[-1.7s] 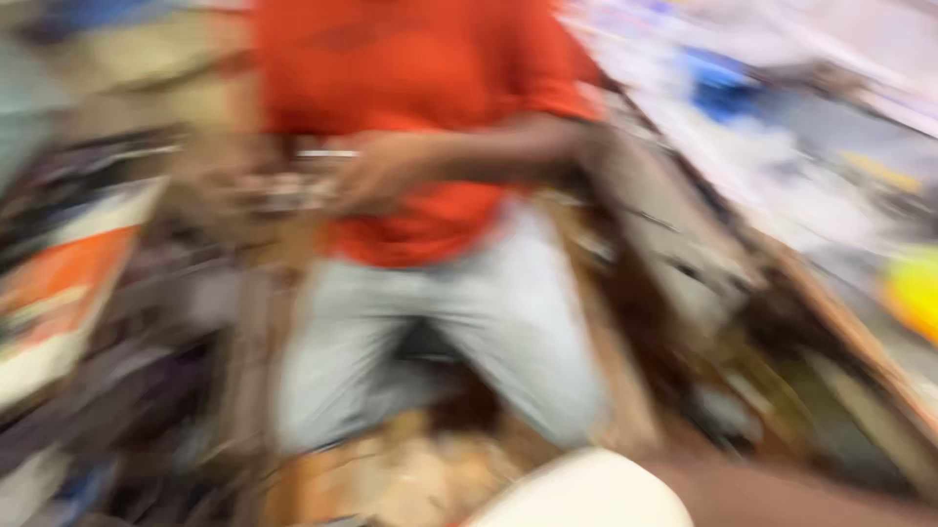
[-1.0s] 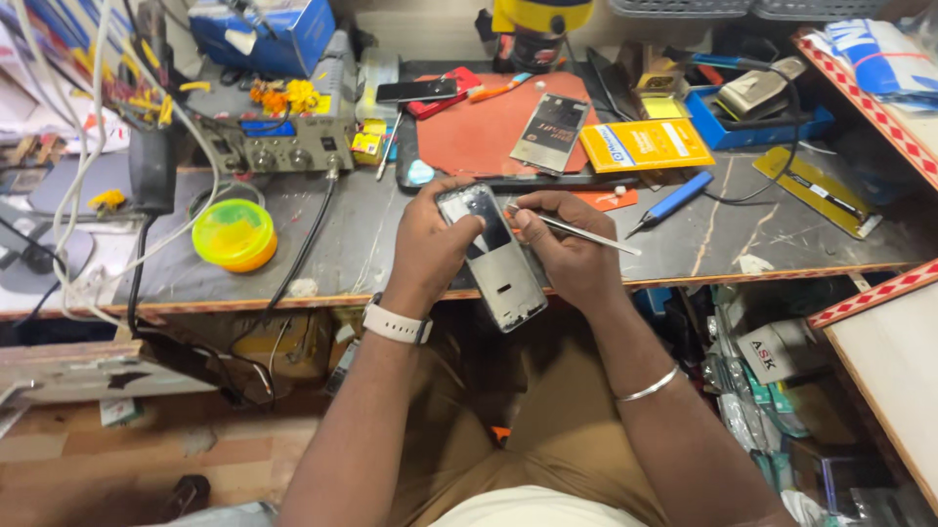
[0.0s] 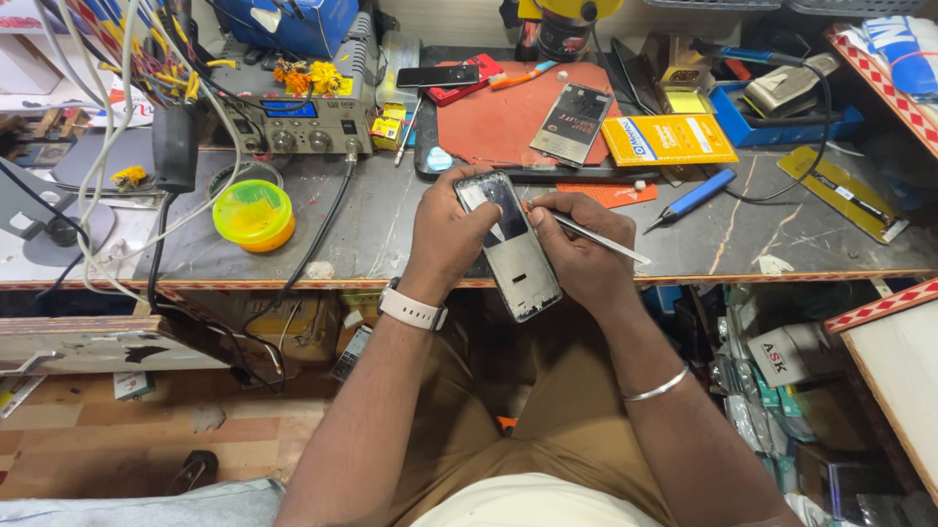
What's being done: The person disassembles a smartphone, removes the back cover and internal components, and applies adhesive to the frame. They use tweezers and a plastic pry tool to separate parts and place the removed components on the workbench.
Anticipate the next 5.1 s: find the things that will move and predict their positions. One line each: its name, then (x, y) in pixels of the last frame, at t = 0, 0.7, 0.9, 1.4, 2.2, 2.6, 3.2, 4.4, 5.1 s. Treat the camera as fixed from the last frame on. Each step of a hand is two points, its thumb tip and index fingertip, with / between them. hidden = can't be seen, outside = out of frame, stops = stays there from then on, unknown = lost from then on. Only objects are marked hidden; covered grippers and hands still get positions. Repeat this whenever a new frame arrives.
silver smartphone frame: (509, 246) (509, 247) (508, 246) (507, 244) (513, 220) (510, 220) (509, 222) (512, 225) (536, 184)
metal tweezers: (592, 236) (591, 234) (592, 236) (598, 218) (616, 211) (595, 218) (596, 221) (591, 199) (606, 194)
left hand: (495, 208)/(489, 175) (492, 206)/(485, 177) (491, 206)/(486, 178) (490, 209)/(485, 177) (485, 190)/(480, 170) (483, 191)/(483, 173) (485, 194)/(485, 176) (488, 192)/(478, 167) (442, 144)/(487, 172)
right hand: (537, 211)/(538, 203) (535, 211)/(536, 202) (536, 213)/(538, 204) (543, 195)/(543, 187) (560, 195)/(559, 186) (545, 202)/(546, 194) (544, 203)/(546, 195) (542, 176)/(542, 166) (553, 194)/(554, 190)

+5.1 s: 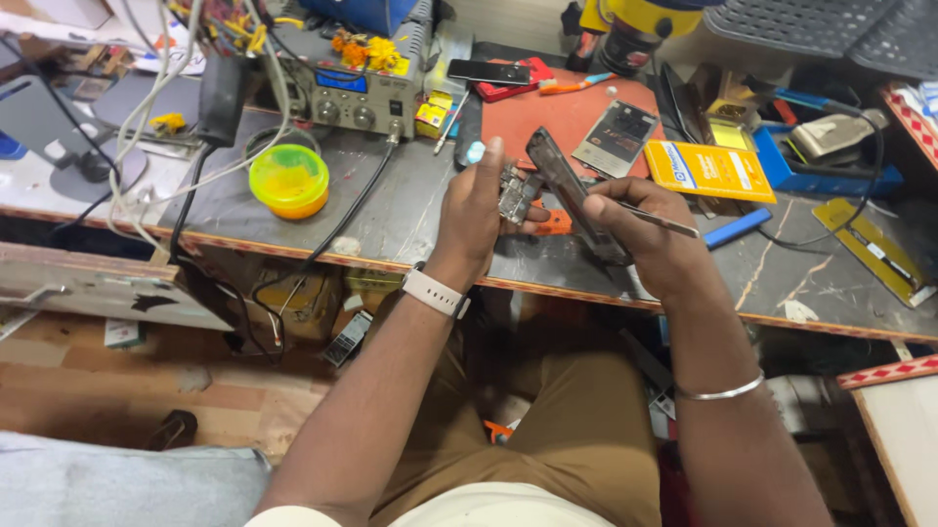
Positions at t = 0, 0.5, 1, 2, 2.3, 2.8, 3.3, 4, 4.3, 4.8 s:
metal tweezers: (645, 215) (633, 246) (611, 247) (631, 241) (614, 241) (603, 249) (611, 251) (596, 271) (594, 269) (588, 271)
small phone circuit board: (516, 193) (518, 196) (515, 209) (537, 204) stops
left hand: (489, 140)/(526, 175) (492, 142)/(536, 173) (501, 149)/(530, 166) (544, 210)/(550, 202) (543, 209)/(545, 197) (551, 212)/(553, 197) stops
right hand: (592, 207)/(591, 203) (571, 237)/(593, 204) (561, 244)/(595, 203) (582, 217)/(616, 199) (570, 227)/(612, 201) (570, 216)/(589, 205) (568, 214)/(579, 210) (568, 217)/(576, 218) (565, 216)/(575, 210) (566, 215)/(576, 207)

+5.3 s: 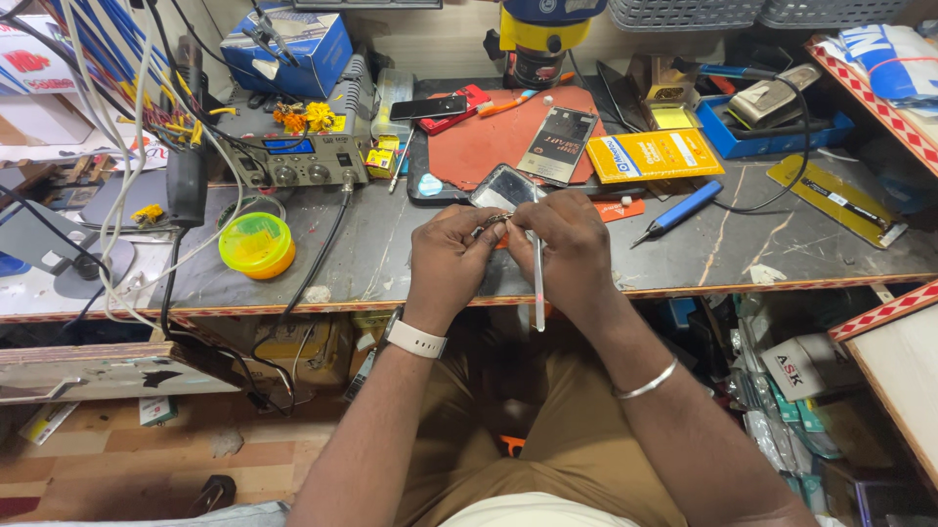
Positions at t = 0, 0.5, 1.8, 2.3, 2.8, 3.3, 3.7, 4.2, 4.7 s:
silver smartphone frame: (516, 193) (531, 214) (504, 220) (511, 246) (517, 282) stops
metal tweezers: (538, 281) (583, 246) (621, 256) (624, 246) (615, 245) (620, 237) (612, 237) (605, 243) (603, 241)
small phone circuit board: (492, 222) (446, 208) (412, 232) stops
left hand: (499, 228)/(500, 213) (436, 203)/(421, 187) (492, 207)/(485, 195) (503, 214)/(510, 195) (528, 255)/(528, 240) (535, 254)/(530, 246) (532, 257)/(520, 250) stops
right hand: (512, 229)/(520, 220) (534, 267)/(572, 207) (578, 216)/(572, 196) (570, 230)/(570, 209) (569, 224)/(574, 219) (570, 229)/(581, 230) (564, 229)/(575, 230) (557, 232)/(568, 233) (555, 233)/(567, 234)

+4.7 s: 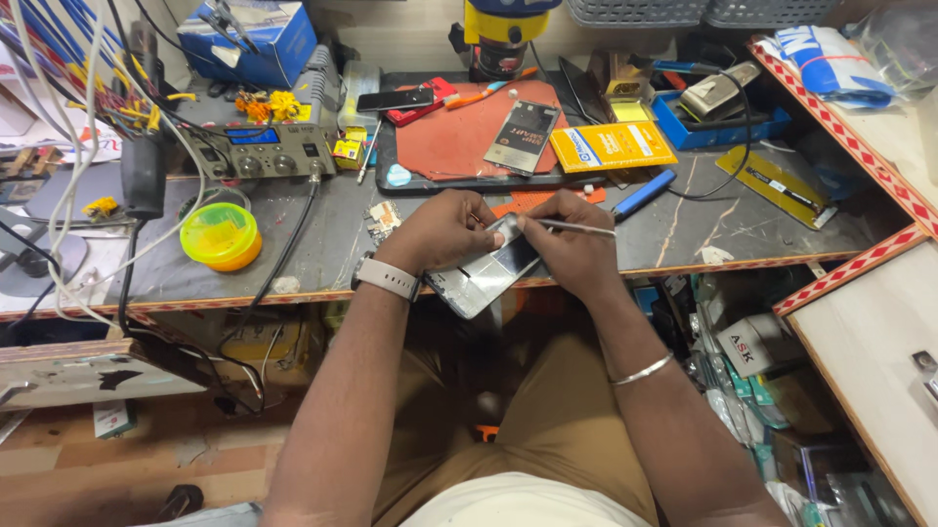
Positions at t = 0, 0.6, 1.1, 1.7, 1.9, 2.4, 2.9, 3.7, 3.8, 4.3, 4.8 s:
silver smartphone frame: (485, 269) (484, 268) (485, 270) (487, 270) (490, 266) (489, 268) (490, 268) (488, 271) (483, 274) (503, 242) (503, 228)
metal tweezers: (567, 225) (568, 228) (568, 226) (573, 222) (594, 223) (577, 217) (595, 216) (592, 212) (585, 209) (600, 207) (608, 211)
left hand: (502, 242)/(491, 236) (503, 245)/(485, 239) (505, 246)/(486, 238) (504, 245)/(485, 239) (504, 243)/(485, 237) (507, 246)/(501, 231) (504, 243)/(500, 229) (501, 247)/(502, 230) (501, 247)/(510, 222) (447, 192)/(467, 169) (467, 207)/(463, 181)
right hand: (522, 219)/(533, 220) (522, 220)/(534, 221) (522, 219)/(536, 219) (531, 214)/(543, 217) (544, 214)/(557, 219) (534, 217)/(544, 218) (545, 214)/(556, 218) (548, 198)/(549, 192) (542, 195)/(537, 189) (558, 200)/(559, 188) (567, 194)/(572, 186)

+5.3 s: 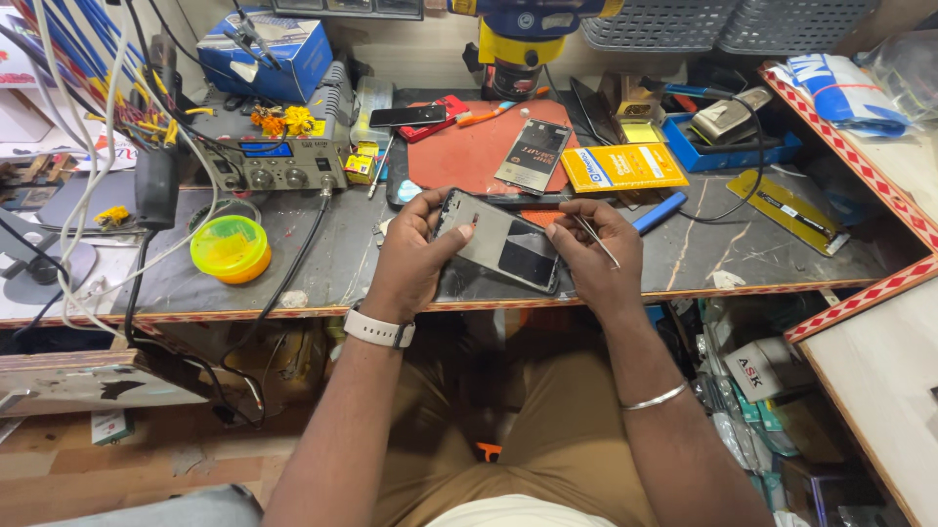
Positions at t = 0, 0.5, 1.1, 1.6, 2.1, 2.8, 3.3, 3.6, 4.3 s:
silver smartphone frame: (498, 242) (505, 274) (500, 277) (501, 277) stops
metal tweezers: (595, 239) (584, 254) (570, 269) (554, 266) (571, 266) (597, 265) (587, 291) (561, 279) (571, 287)
left hand: (467, 228)/(462, 194) (467, 234)/(461, 212) (469, 232)/(462, 215) (476, 237)/(471, 222) (472, 237)/(466, 217) (471, 233)/(465, 220) (476, 234)/(472, 221) stops
right hand: (551, 227)/(559, 209) (547, 247)/(551, 234) (536, 264)/(540, 253) (526, 257)/(529, 250) unknown

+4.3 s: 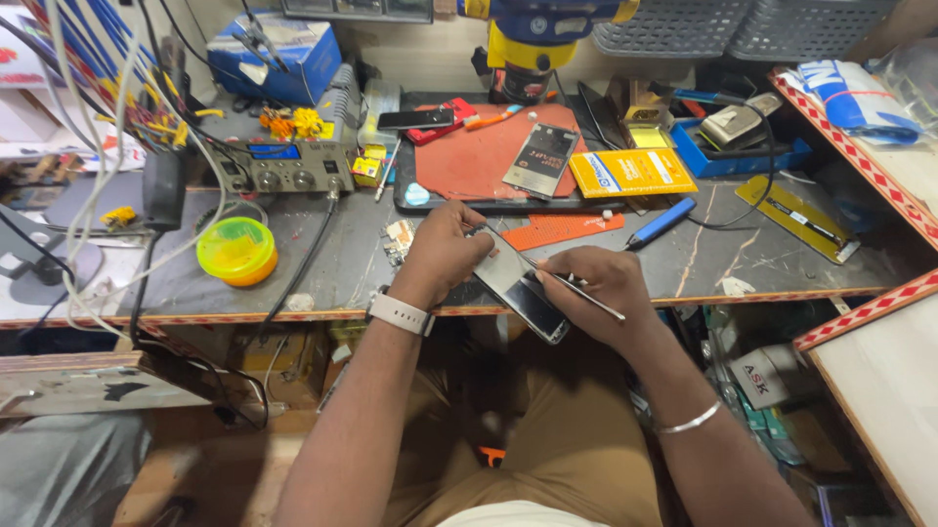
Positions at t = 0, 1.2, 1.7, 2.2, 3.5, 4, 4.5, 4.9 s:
silver smartphone frame: (514, 284) (508, 300) (508, 298) (508, 298) (517, 261) (522, 219) (520, 242) (504, 248)
metal tweezers: (580, 293) (562, 240) (567, 253) (563, 262) (629, 231) (622, 219) (616, 206) (610, 196)
left hand: (489, 240)/(483, 227) (492, 249)/(489, 229) (490, 247)/(484, 219) (492, 248)/(483, 224) (476, 226)/(465, 199) (477, 202)/(457, 179) (490, 230)/(442, 198) (299, 397)/(249, 360)
right hand: (544, 277)/(545, 269) (517, 239)/(518, 235) (520, 244)/(523, 239) (517, 245)/(523, 241) (596, 227)/(600, 220) unknown

